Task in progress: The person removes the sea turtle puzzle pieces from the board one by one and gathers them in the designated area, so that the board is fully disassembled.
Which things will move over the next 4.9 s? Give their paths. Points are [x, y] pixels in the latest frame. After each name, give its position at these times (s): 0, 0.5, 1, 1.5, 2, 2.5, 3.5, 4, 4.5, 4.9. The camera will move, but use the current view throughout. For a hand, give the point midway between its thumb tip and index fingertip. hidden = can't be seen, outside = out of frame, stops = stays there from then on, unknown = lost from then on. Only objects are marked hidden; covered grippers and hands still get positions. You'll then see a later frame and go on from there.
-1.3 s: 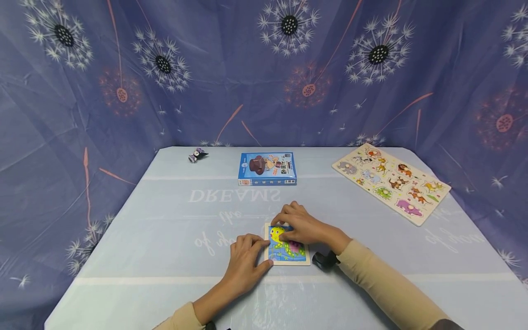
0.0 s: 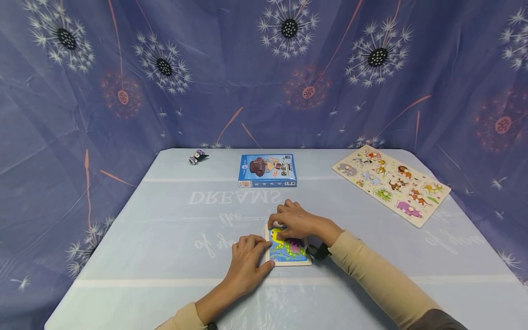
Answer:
blue corner puzzle piece with yellow turtle face: [277, 234] [277, 234] [277, 234] [277, 234] [276, 232] [276, 231] [286, 227] [309, 222] [326, 223] [333, 223]
right hand: [274, 236] [274, 236] [274, 235] [274, 233] [277, 235] [276, 235] [288, 230] [311, 225] [330, 224] [337, 224]

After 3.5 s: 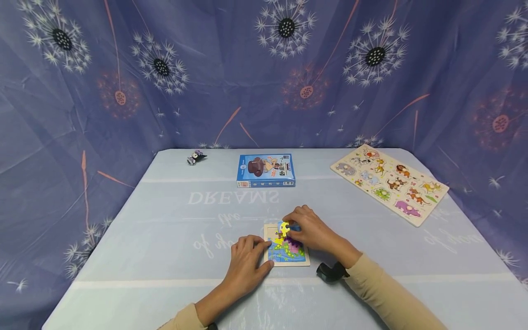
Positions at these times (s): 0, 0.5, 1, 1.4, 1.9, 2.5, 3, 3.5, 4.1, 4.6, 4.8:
blue corner puzzle piece with yellow turtle face: [284, 227] [307, 222] [324, 222] [332, 223] stops
left hand: [272, 255] [272, 255] [272, 255] [272, 255] [272, 255] [273, 255] [283, 255] stops
right hand: [286, 230] [309, 225] [328, 224] [335, 224] [337, 223] [334, 224] [319, 227] [301, 231] [288, 235] unknown

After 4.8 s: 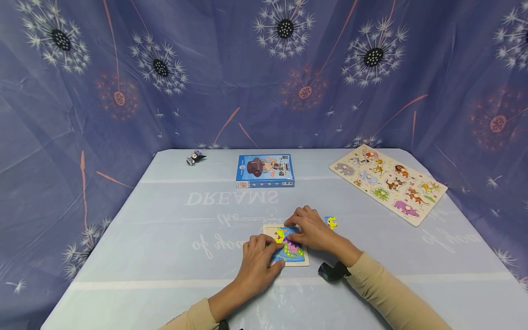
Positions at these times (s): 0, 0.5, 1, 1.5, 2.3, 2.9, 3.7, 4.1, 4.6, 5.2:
blue edge puzzle piece with yellow patch: [285, 232] [285, 232] [285, 232] [284, 233] [284, 233] [284, 234] [284, 235] [286, 232] [305, 225] [339, 220]
right hand: [286, 234] [286, 235] [286, 235] [286, 235] [286, 235] [286, 237] [287, 238] [287, 235] [308, 228] [344, 223]

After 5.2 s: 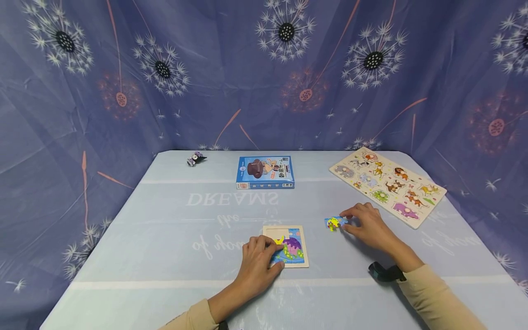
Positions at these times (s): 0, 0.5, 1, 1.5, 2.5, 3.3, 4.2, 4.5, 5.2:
left hand: [283, 258] [284, 258] [284, 258] [284, 257] [295, 259] stops
right hand: [343, 224] [352, 225] [352, 225] [349, 225] [298, 235] stops

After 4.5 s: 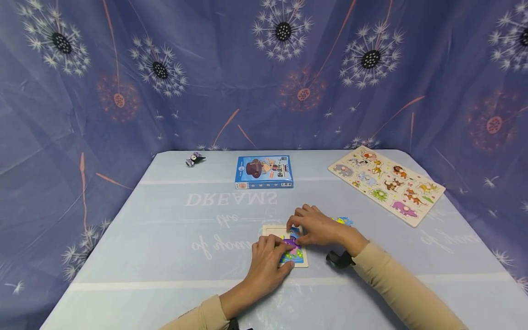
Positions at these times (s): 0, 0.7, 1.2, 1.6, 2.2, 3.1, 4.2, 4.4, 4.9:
blue corner puzzle piece with purple tab: [295, 233] [295, 232] [302, 228] [322, 222] [356, 221] stops
left hand: [294, 257] [294, 258] [294, 258] [294, 259] [286, 256] [265, 251] stops
right hand: [292, 239] [295, 237] [301, 232] [324, 226] [359, 224] [363, 227] [339, 230] [322, 235] [295, 241]

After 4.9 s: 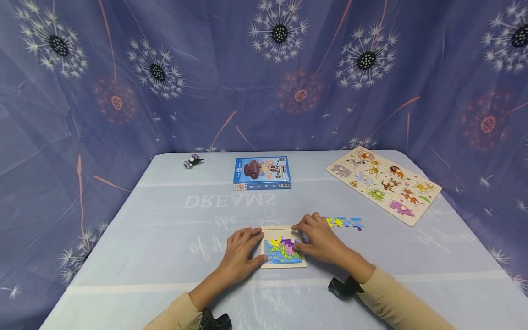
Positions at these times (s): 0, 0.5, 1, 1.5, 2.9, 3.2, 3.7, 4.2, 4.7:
blue puzzle piece with yellow turtle neck: [272, 247] [272, 247] [271, 247] [272, 247] [273, 244] [286, 238] [310, 234] [328, 237] [332, 236]
right hand: [293, 242] [276, 248] [273, 249] [272, 250] [275, 247] [288, 242] [313, 238] [332, 240] [337, 239]

